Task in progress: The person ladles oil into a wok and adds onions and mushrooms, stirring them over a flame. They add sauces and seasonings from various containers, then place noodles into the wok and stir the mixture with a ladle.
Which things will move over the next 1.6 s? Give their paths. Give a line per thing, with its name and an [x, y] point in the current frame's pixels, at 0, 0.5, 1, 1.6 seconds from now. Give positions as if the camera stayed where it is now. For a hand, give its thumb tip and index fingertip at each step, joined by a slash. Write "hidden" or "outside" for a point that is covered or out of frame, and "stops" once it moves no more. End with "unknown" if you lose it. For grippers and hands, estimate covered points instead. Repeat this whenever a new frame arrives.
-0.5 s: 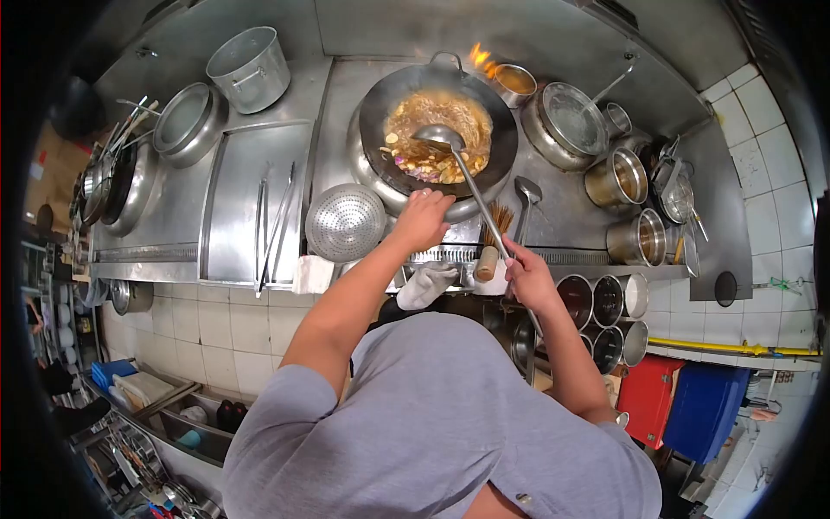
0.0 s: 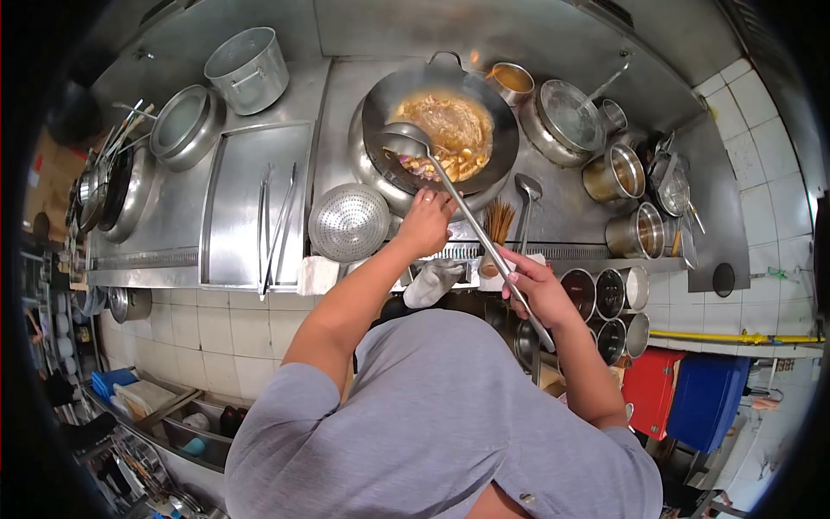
long-handled steel ladle: [464, 208] [479, 229] [502, 198] [547, 213]
left hand: [446, 229]/[457, 200] [436, 250]/[445, 230] [457, 221]/[460, 200] [466, 201]/[459, 199]
right hand: [510, 273]/[499, 249] [515, 292]/[506, 267] [505, 249]/[510, 224] [521, 264]/[540, 243]

